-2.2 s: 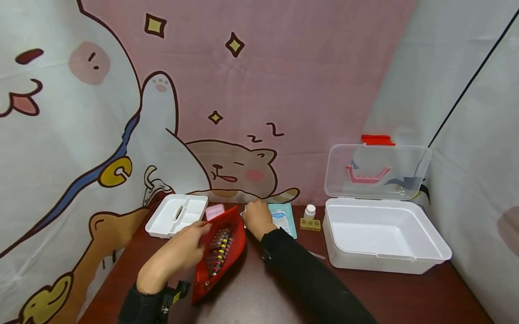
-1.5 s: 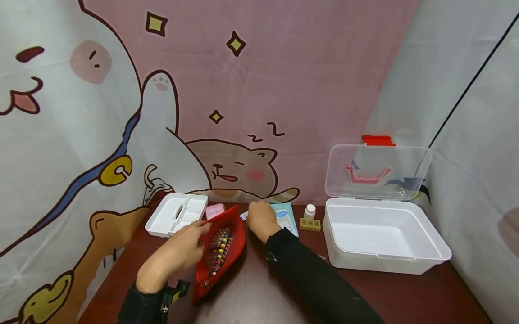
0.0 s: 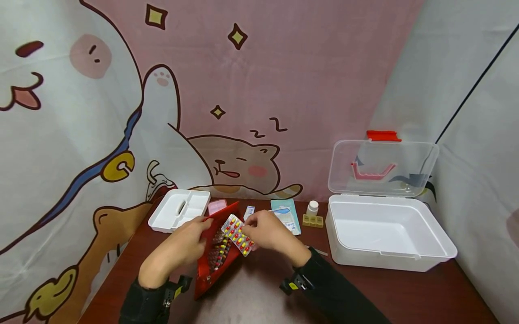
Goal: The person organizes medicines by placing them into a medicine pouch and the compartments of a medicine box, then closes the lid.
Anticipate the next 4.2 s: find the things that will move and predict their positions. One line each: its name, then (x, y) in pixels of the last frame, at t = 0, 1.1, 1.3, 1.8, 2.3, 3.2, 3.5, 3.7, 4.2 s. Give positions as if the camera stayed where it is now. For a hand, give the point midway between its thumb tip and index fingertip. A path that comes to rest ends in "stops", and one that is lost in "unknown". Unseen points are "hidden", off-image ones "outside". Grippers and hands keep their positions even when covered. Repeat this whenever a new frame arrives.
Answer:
blister pack of red and yellow capsules: (238, 234) (221, 248) (219, 248) hidden hidden hidden hidden hidden hidden
white gauze packet: (283, 221) (283, 221) (283, 221) (283, 221) (277, 220) (270, 219) (269, 219) (268, 219) hidden
right hand: (244, 232) (221, 246) (220, 245) (240, 224) (263, 218) (272, 221) (273, 223) (274, 224) (280, 216)

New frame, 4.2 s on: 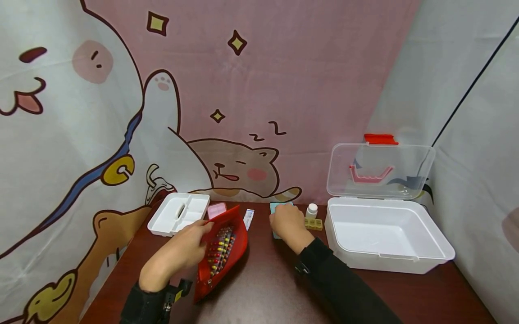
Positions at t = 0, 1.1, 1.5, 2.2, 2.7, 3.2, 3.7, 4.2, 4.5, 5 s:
white gauze packet: hidden (247, 232) (231, 236) (222, 241) stops
right hand: (279, 218) (258, 218) (243, 225) (231, 231) (232, 230) (226, 231) (227, 232) (226, 236) (233, 229) (265, 215)

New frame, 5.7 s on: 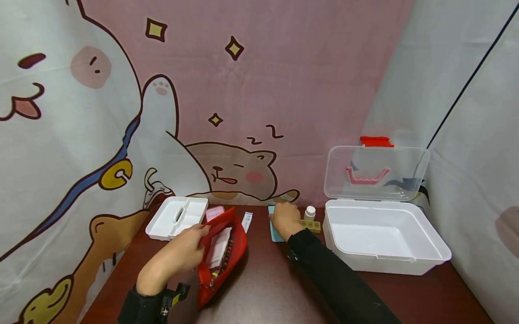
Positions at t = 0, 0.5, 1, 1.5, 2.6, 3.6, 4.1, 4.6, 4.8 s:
light blue sachet: (275, 224) (274, 225) (273, 226) (274, 228) (259, 222) (222, 249) (223, 252) stops
right hand: (277, 216) (278, 217) (276, 216) (279, 216) (262, 208) (224, 240) (228, 235) stops

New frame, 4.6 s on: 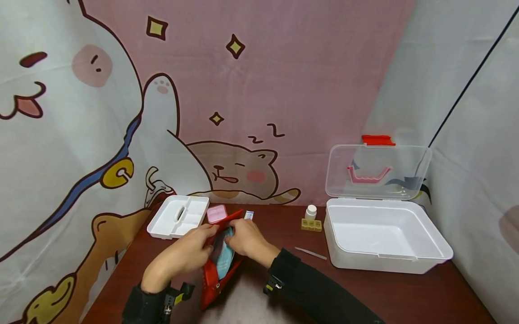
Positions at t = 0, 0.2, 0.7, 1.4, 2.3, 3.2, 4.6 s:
thin thermometer: (311, 254) (311, 254) hidden hidden hidden (258, 235) hidden
right hand: (229, 236) (229, 236) (251, 224) (300, 242) (303, 247) (255, 224) (251, 232)

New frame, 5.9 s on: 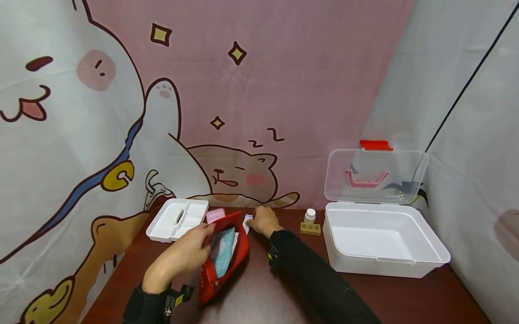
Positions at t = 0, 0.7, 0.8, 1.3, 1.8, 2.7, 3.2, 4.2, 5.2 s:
red zip pouch: (223, 257) (224, 257) (223, 257) (224, 257) (223, 257) (223, 256) (224, 256) (238, 232) (238, 232)
small wrapped adhesive bandage: (247, 222) (253, 229) (257, 227) (256, 223) (227, 242) hidden hidden hidden hidden
left hand: (216, 236) (217, 236) (217, 236) (218, 235) (218, 236) (218, 236) (217, 235) (232, 215) (231, 254)
right hand: (253, 223) (260, 224) (262, 222) (258, 218) (231, 239) (251, 233) (247, 257) (250, 225) (251, 225)

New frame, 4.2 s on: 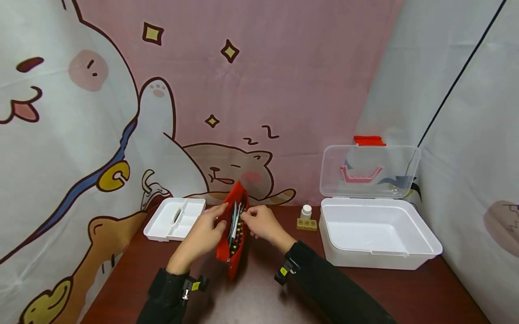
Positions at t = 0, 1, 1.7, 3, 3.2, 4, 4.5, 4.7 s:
left hand: (228, 212) (228, 251) (225, 253) (227, 253) (226, 254) (225, 256) stops
right hand: (246, 223) (247, 223) (231, 265) (242, 240) (243, 236) (256, 209) (261, 197) (259, 194)

